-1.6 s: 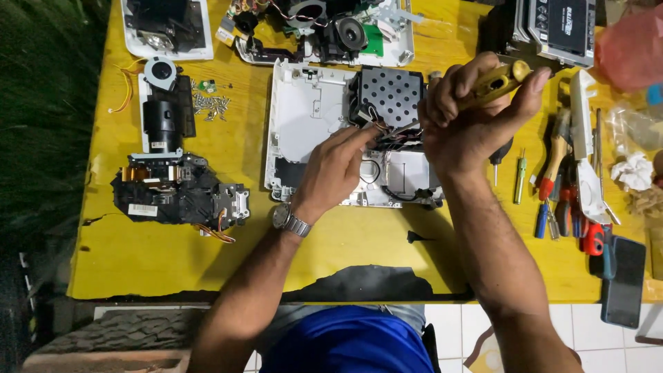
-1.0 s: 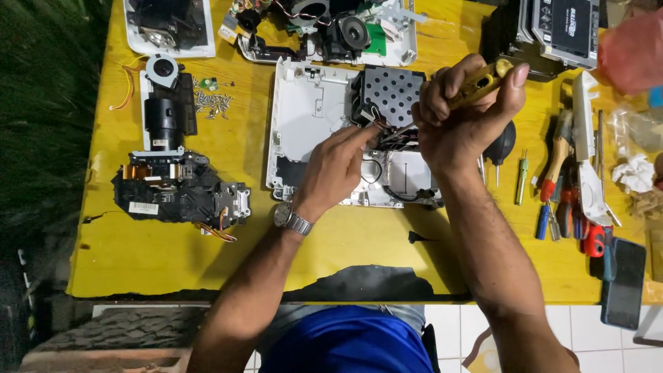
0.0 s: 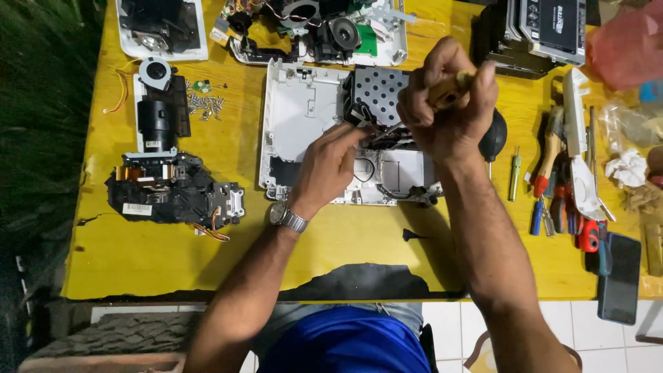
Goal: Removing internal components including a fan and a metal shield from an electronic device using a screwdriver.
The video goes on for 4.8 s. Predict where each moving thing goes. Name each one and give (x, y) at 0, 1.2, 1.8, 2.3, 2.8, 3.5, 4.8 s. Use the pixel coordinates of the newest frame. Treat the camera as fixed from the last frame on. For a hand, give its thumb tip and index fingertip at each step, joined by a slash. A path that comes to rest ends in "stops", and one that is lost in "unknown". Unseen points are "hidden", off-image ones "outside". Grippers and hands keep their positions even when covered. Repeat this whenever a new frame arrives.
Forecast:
yellow-handled screwdriver: (443, 96) (420, 89) (425, 82) (435, 81) (460, 80) (488, 69) (492, 58)
left hand: (352, 147)/(370, 131) (387, 128)/(381, 130) (355, 123)/(363, 123) (357, 127)/(364, 128) (361, 135)/(364, 132) (366, 148)/(366, 142) (201, 79)/(209, 72)
right hand: (486, 75)/(434, 91) (468, 89)/(397, 91) (398, 116)/(403, 99) (395, 119)/(400, 110) (408, 116)/(411, 99) (427, 103)/(431, 95) (443, 104)/(455, 104)

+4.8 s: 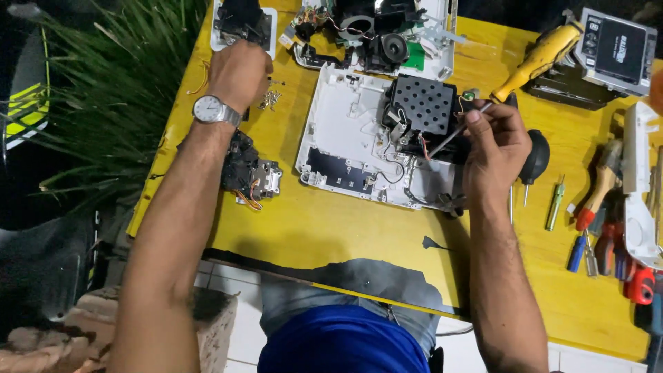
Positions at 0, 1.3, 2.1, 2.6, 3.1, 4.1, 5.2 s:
yellow-handled screwdriver: (523, 73) (540, 80) (517, 97) (515, 100) (554, 78) outside outside
left hand: (262, 76)/(270, 71) (332, 100)/(313, 83) (369, 91)/(385, 76) (370, 99)/(389, 74) (364, 96)/(379, 81) (381, 70)/(394, 70) (392, 66)/(402, 69)
right hand: (471, 113)/(483, 113) (525, 109)/(510, 120) (488, 132)/(497, 135) (487, 137)/(498, 135) (526, 95)/(497, 119) outside (655, 143)/outside

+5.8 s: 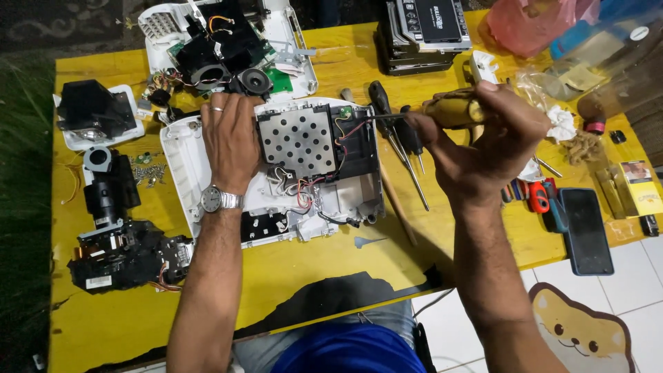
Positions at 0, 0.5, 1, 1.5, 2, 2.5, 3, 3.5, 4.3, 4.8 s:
yellow-handled screwdriver: (445, 112) (417, 126) (431, 105) (420, 109) (412, 84) (408, 83) (391, 72) (372, 56) (369, 54) (383, 56)
left hand: (244, 108)/(256, 109) (247, 110)/(257, 109) (243, 112)/(257, 108) (244, 113)/(257, 107) (248, 117)/(252, 110) (248, 115)/(255, 107) (257, 121)/(263, 109) (255, 144)/(259, 109) (341, 110)/(346, 63) (356, 98)/(355, 94)
right hand: (418, 124)/(491, 95) (415, 141)/(427, 119) (427, 105)/(459, 79) (425, 119)/(430, 90) (415, 88)/(426, 44) (431, 80)/(419, 54) (395, 53)/(400, 31) (349, 52)/(367, 27) (356, 46)/(357, 32) (350, 95)/(355, 80)

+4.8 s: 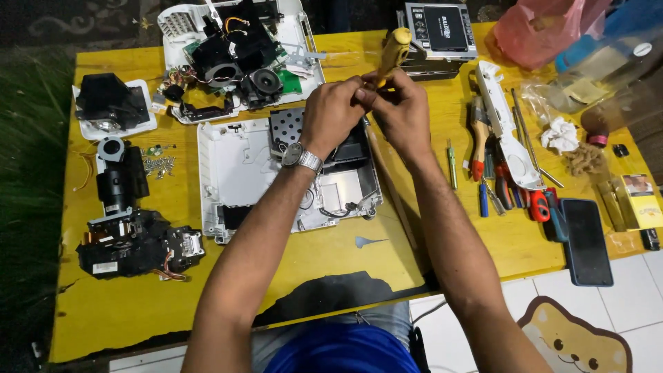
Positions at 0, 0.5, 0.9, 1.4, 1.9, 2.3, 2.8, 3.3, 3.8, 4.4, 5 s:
yellow-handled screwdriver: (391, 57) (402, 49) (434, 30) (413, 58) (416, 73) (398, 83) (356, 93) (350, 97) (363, 104) (397, 106) (372, 86)
white projector casing with perforated metal shield: (289, 170) (289, 170) (289, 170) (289, 170) (289, 170) (289, 170) (289, 170) (288, 171) (279, 168) (268, 138) (301, 145)
left hand: (363, 98)/(362, 94) (348, 107)/(350, 97) (360, 112)/(358, 100) (191, 122)/(190, 121) (152, 150)/(163, 148) (210, 225)/(220, 231) (256, 255)/(248, 243) (270, 248)/(270, 239) (278, 235)/(260, 230) (235, 206)/(218, 197) (243, 153)/(241, 135)
right hand: (358, 93)/(363, 79) (382, 86)/(384, 50) (389, 71)/(422, 18) (367, 86)/(395, 44) (371, 106)/(391, 68) (381, 108)/(387, 110) (348, 105)/(363, 105) (340, 119)/(350, 118) (353, 128)/(358, 126) (386, 126)/(386, 127) (373, 101)/(368, 122)

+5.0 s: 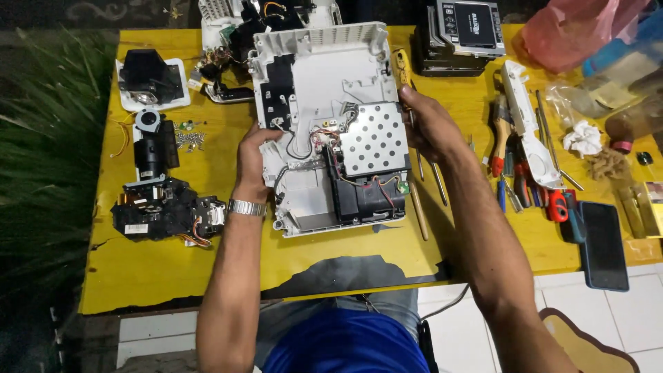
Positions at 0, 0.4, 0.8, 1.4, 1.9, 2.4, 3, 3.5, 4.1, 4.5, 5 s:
yellow-handled screwdriver: (403, 75) (415, 87) (424, 86) (411, 120) (392, 155) (419, 151) (438, 147) (444, 141) (452, 118) (425, 125) (323, 153)
white projector casing with perforated metal shield: (328, 130) (336, 114) (337, 104) (336, 101) (323, 127) (319, 130) (322, 139) (325, 145) (335, 142) (343, 138) (335, 139)
long wooden-handled brush: (413, 186) (413, 186) hidden hidden hidden hidden hidden (403, 122) (356, 170) stops
black-handled long screwdriver: (379, 92) (379, 92) (379, 92) (379, 92) (379, 92) (379, 92) (412, 117) (422, 106) (415, 116) stops
black rubber air blower: (438, 122) (438, 122) (438, 122) (438, 122) (438, 122) (438, 122) (438, 122) (452, 121) (464, 118) (456, 120) (444, 122)
left hand: (273, 133)/(271, 117) (277, 114)/(282, 117) (255, 69)/(288, 88) (264, 126)/(259, 123) (257, 124)/(254, 127) (254, 131)/(254, 137) (260, 132)/(260, 136) (262, 129)/(260, 134) (274, 125)/(267, 133) (282, 121)/(271, 140) (297, 176)/(303, 165)
right hand: (403, 88)/(396, 110) (394, 102)/(395, 114) (408, 103)/(402, 109) (391, 125)/(389, 137) (378, 173)/(379, 184) (402, 170)/(411, 166) (426, 168)/(437, 168) (436, 163)/(445, 160) (445, 133)/(447, 135) (407, 136)/(425, 112) (320, 170)/(326, 123)

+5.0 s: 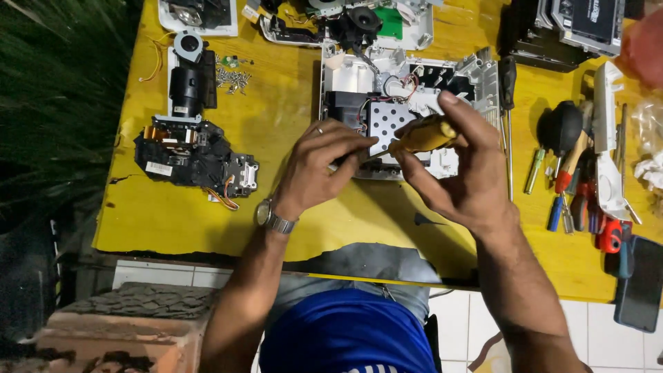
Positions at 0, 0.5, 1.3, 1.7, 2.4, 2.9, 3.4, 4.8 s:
yellow-handled screwdriver: (420, 137) (392, 134) (396, 136) (384, 134) (392, 140) (389, 130) (400, 132) (371, 124)
left hand: (363, 151)/(373, 141) (362, 156)/(366, 146) (356, 153)/(364, 148) (370, 159)/(365, 145) (371, 152)/(363, 150) (370, 149)/(366, 145) (368, 149)/(361, 148) (369, 151)/(351, 148)
right hand: (402, 154)/(445, 104) (383, 151)/(403, 106) (378, 156)/(401, 109) (384, 143)/(383, 115) (383, 150)/(388, 118) (388, 140)/(389, 116) (388, 148)/(390, 117) (360, 154)/(366, 135)

